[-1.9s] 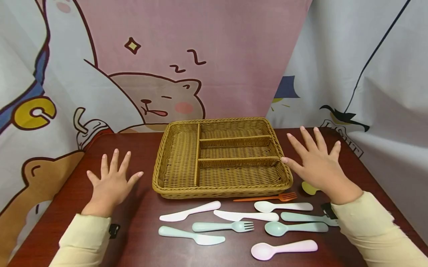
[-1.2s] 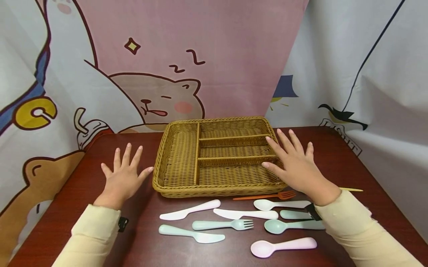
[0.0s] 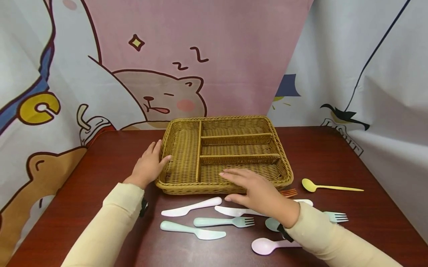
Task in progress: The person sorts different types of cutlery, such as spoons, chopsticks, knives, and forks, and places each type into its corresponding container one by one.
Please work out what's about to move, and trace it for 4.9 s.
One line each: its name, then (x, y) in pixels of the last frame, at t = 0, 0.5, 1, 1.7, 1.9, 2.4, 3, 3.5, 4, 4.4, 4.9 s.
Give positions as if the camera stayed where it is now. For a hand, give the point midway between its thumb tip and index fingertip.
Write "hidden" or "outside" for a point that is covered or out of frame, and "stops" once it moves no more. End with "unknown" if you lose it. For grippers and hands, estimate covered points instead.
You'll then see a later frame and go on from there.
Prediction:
mint green plastic fork: (225, 222) (225, 222) (221, 222) (223, 221) (223, 221) (222, 220) (224, 196) (236, 166) (240, 166) (242, 169) (241, 173)
right hand: (227, 188) (218, 207) (221, 221) (227, 225) (228, 224) (226, 222) (230, 197) (240, 169) (244, 168) (245, 170) (244, 173)

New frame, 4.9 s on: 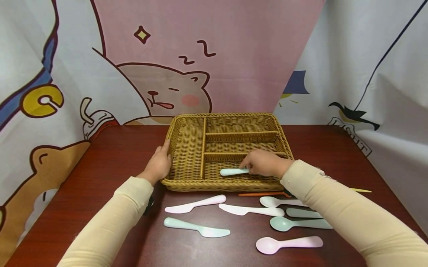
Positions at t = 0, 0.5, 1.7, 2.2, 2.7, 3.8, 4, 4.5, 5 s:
right hand: (249, 172) (249, 173) (269, 161) (281, 169) (290, 183) (290, 198) stops

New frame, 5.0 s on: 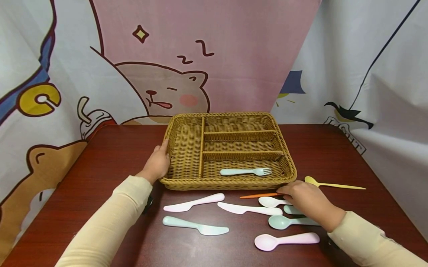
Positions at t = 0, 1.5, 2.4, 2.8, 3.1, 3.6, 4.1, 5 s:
orange plastic fork: (272, 194) (273, 195) (255, 162) (250, 155) (245, 157) (241, 161) (241, 164) (244, 167)
right hand: (286, 196) (288, 198) (272, 165) (266, 158) (260, 158) (255, 161) stops

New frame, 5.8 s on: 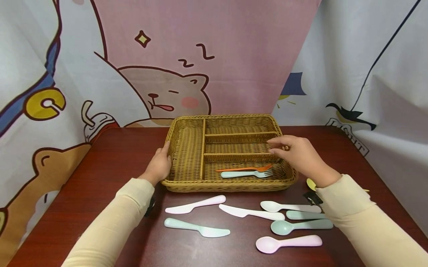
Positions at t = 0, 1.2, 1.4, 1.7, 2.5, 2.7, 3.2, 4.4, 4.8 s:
mint green plastic spoon: (302, 225) (302, 225) (302, 225) (302, 225) (302, 225) (302, 225) (302, 224) (303, 226) (304, 217)
right hand: (275, 148) (294, 183) (297, 193) (300, 201) (308, 209) (310, 215) (311, 225) (315, 230) (313, 221)

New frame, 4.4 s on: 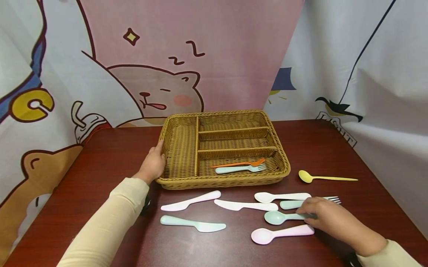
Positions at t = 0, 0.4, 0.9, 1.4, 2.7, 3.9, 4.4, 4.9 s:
mint green plastic spoon: (296, 217) (296, 208) (291, 188) (288, 170) (251, 126) (240, 121) (239, 123) (236, 124)
right hand: (307, 220) (305, 212) (298, 191) (294, 173) (261, 129) (251, 123) stops

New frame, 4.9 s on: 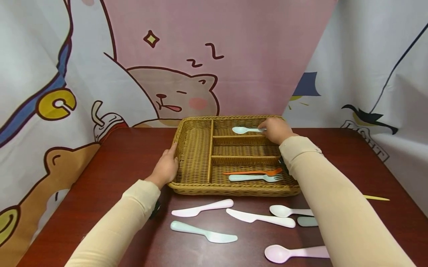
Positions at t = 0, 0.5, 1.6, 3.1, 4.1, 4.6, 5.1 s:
mint green plastic spoon: (253, 130) (253, 138) stops
mint green plastic fork: (308, 221) (308, 221) (308, 221) (308, 221) (308, 221) (332, 227) (333, 230)
right hand: (266, 130) (266, 129) (281, 123) (321, 174) (336, 214) (343, 226) (343, 228)

